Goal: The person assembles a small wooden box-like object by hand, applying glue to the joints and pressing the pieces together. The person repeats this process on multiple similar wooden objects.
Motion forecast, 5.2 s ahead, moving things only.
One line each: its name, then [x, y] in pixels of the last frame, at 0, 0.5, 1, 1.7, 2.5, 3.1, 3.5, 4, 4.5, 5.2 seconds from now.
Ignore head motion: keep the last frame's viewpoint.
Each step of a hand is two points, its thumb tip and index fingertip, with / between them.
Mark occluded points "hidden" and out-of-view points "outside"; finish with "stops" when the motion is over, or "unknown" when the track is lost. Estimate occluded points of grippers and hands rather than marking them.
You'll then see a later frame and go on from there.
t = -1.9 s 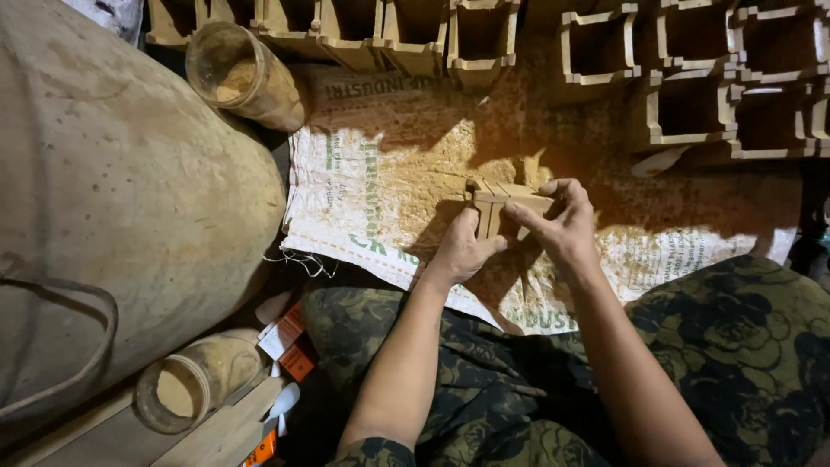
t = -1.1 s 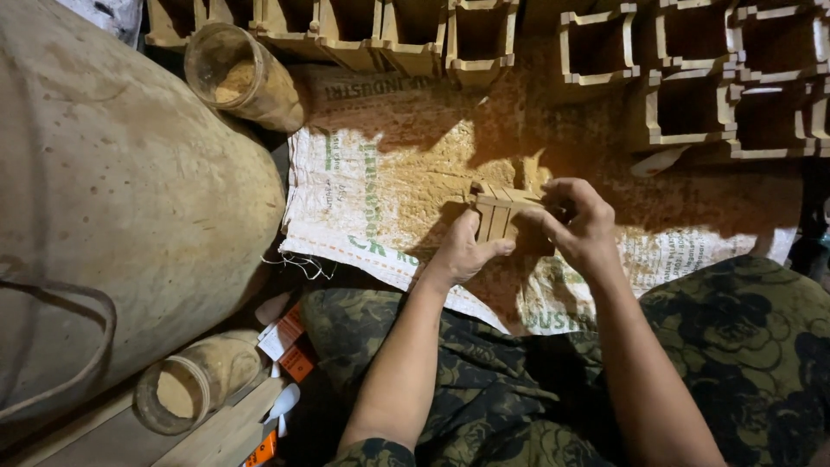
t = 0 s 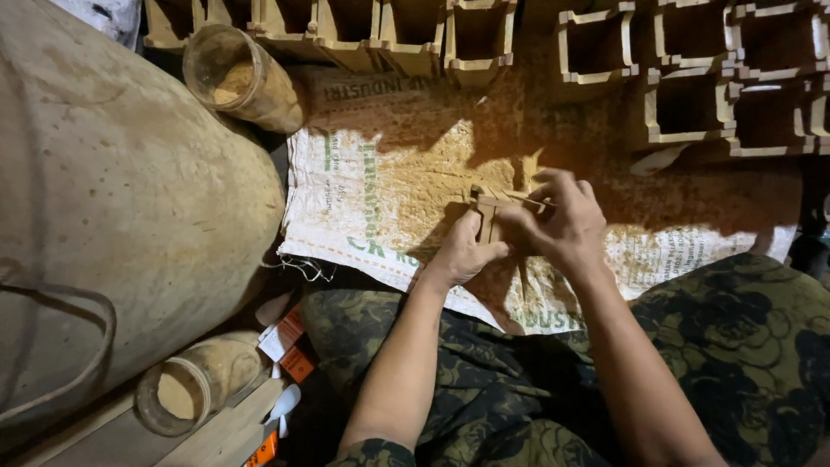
small grooved wooden box: [506, 213] [478, 189] [515, 214] [508, 210] [504, 211] [517, 215] [503, 213] [505, 215] [519, 217] [518, 217]
left hand: [497, 257]/[492, 228] [477, 206]/[463, 186] [475, 222]/[486, 217] [460, 201]/[514, 196] [450, 204]/[478, 182] [462, 215]/[484, 199] [486, 205]/[507, 194] [487, 262]/[497, 237] [518, 252]/[513, 214] [517, 242]/[501, 218]
right hand: [512, 213]/[538, 182] [572, 230]/[568, 210] [584, 190]/[584, 195] [479, 237]/[485, 201] [589, 242]/[590, 230] [575, 228]/[576, 229] [506, 216]/[511, 210] [504, 201]/[515, 190] [557, 180]/[554, 176] [587, 206]/[589, 200]

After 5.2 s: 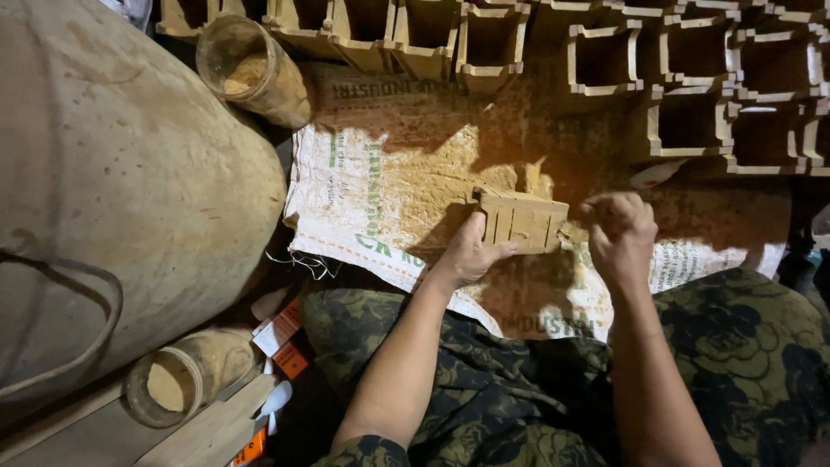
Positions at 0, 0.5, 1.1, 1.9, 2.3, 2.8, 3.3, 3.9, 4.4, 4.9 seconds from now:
small grooved wooden box: [521, 222] [518, 225] [517, 226] [513, 214] [510, 220] [502, 220] [499, 222] [512, 216] [504, 213] [505, 214]
left hand: [519, 247]/[504, 222] [513, 254]/[508, 232] [500, 260]/[504, 232] [499, 237]/[485, 223] [490, 251]/[492, 229] [489, 258]/[502, 235] [497, 257]/[517, 220] [497, 250]/[481, 228] [503, 254]/[487, 234] [497, 251]/[486, 232]
right hand: [587, 215]/[589, 209] [536, 201]/[546, 194] [533, 194]/[547, 189] [561, 237]/[564, 236] [526, 208]/[529, 206] [498, 191]/[509, 183] [497, 208]/[508, 182] [600, 199]/[596, 192] [517, 215]/[534, 187] [553, 173]/[548, 164]

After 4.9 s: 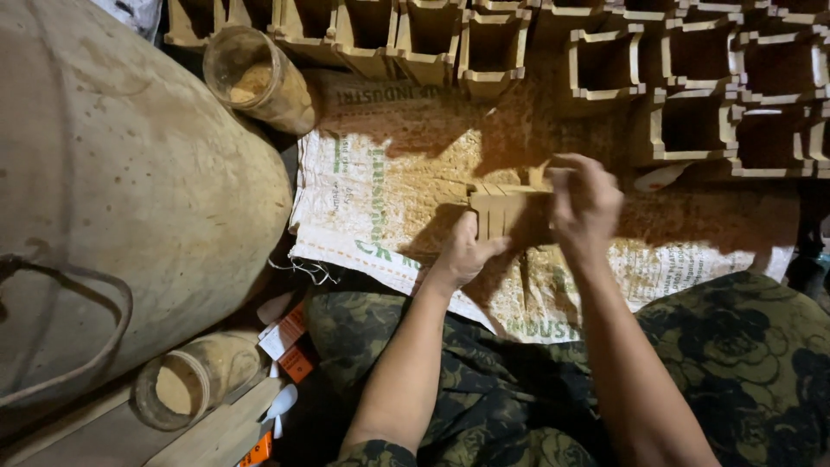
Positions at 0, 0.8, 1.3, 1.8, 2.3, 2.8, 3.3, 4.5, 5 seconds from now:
left hand: [503, 251]/[491, 233] [506, 253]/[489, 233] [517, 250]/[487, 242] [505, 235]/[486, 211] [494, 233]/[474, 227] [506, 249]/[488, 231] [510, 250]/[487, 235] [497, 232]/[480, 223] [503, 254]/[488, 225]
right hand: [558, 172]/[553, 163] [575, 208]/[575, 206] [564, 207]/[578, 199] [569, 220]/[577, 210] [566, 234]/[567, 233] [550, 208]/[566, 198] [552, 212]/[574, 196] [562, 238]/[558, 237] [565, 210]/[574, 206]

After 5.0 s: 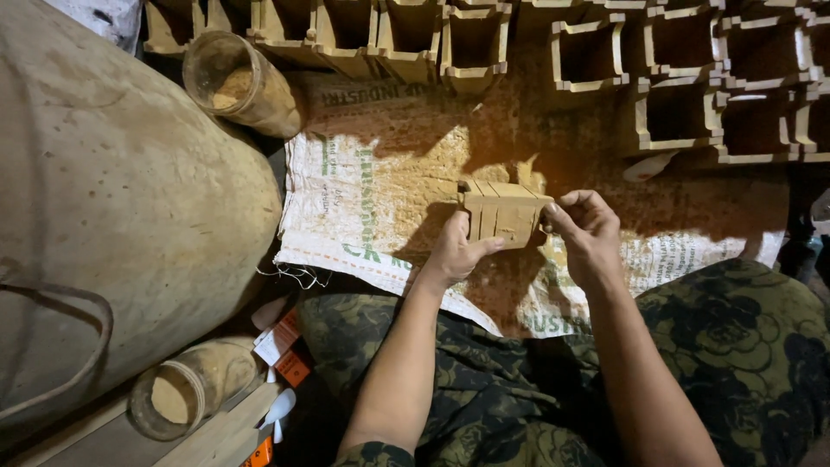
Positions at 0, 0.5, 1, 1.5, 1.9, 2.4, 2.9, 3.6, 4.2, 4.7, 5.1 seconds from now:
left hand: [493, 251]/[478, 222] [506, 252]/[485, 229] [491, 242]/[473, 231] [496, 247]/[475, 233] [505, 250]/[479, 239] [502, 251]/[479, 218] [491, 237]/[472, 227] [504, 247]/[483, 217] [509, 242]/[488, 214] [493, 240]/[476, 225] [486, 247]/[480, 230]
right hand: [551, 206]/[560, 201] [549, 207]/[565, 192] [558, 238]/[551, 234] [554, 206]/[558, 204] [540, 213]/[564, 195] [542, 211]/[565, 190] [554, 234]/[556, 233] [523, 199]/[530, 193] [568, 174]/[565, 166] [567, 223]/[559, 222] [504, 204]/[513, 201]

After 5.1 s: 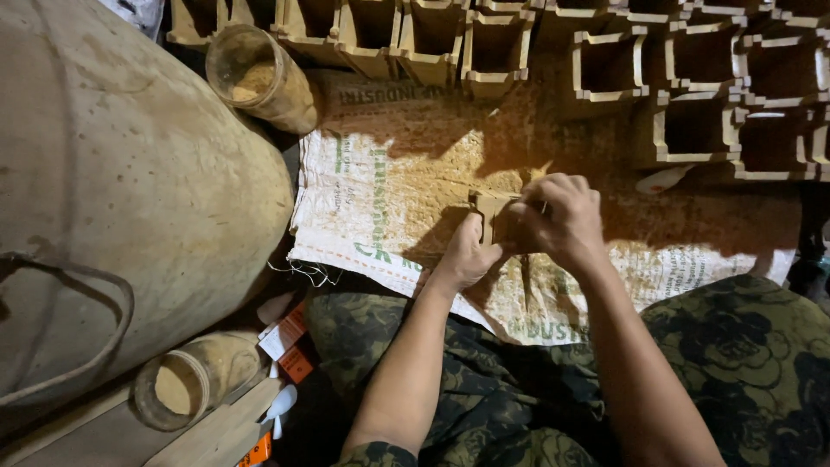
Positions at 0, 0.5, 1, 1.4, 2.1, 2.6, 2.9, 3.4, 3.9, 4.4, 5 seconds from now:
small white glue bottle: [663, 180] [663, 180] [663, 180] [654, 192] [525, 247] [491, 249] stops
left hand: [495, 252]/[490, 235] [492, 256]/[495, 237] [501, 241]/[485, 225] [483, 241]/[481, 221] [449, 224]/[474, 246] [452, 224]/[491, 206] [449, 224]/[495, 211] [452, 222]/[501, 206] [447, 226]/[494, 203] stops
right hand: [517, 210]/[526, 207] [523, 189]/[530, 177] [648, 205]/[694, 206] [638, 214]/[660, 208] [530, 251]/[543, 236] [508, 251]/[513, 238] [510, 252]/[513, 242] [510, 251]/[512, 243] [510, 253]/[512, 245] stops

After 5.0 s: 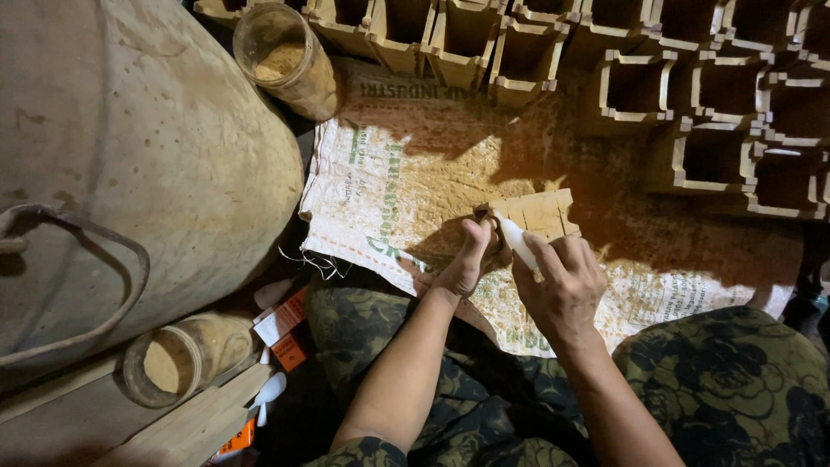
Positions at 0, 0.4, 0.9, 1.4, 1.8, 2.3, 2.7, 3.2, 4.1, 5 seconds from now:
small grooved wooden box: [529, 223] [530, 224] [528, 224] [526, 223] [527, 223] [527, 224] [524, 223] [523, 224] [524, 223] [494, 235]
small white glue bottle: [516, 239] [524, 238] [532, 238] [540, 237] [545, 237] [554, 236] [558, 234] [567, 235] [580, 231] [680, 207]
left hand: [468, 219]/[508, 203] [470, 210]/[516, 203] [470, 209]/[519, 216] [464, 217]/[510, 224] [466, 210]/[514, 223] [464, 210]/[501, 235] [459, 228]/[496, 237] [455, 221]/[500, 217] [469, 225]/[501, 226] [442, 191]/[437, 195]
right hand: [524, 251]/[529, 244] [525, 246]/[533, 241] [536, 247]/[540, 239] [547, 246]/[549, 239] [552, 244]/[555, 237] [558, 245]/[563, 239] [563, 243]/[568, 238] [569, 244]/[575, 235] [583, 240]/[589, 230] [675, 233]/[693, 234]

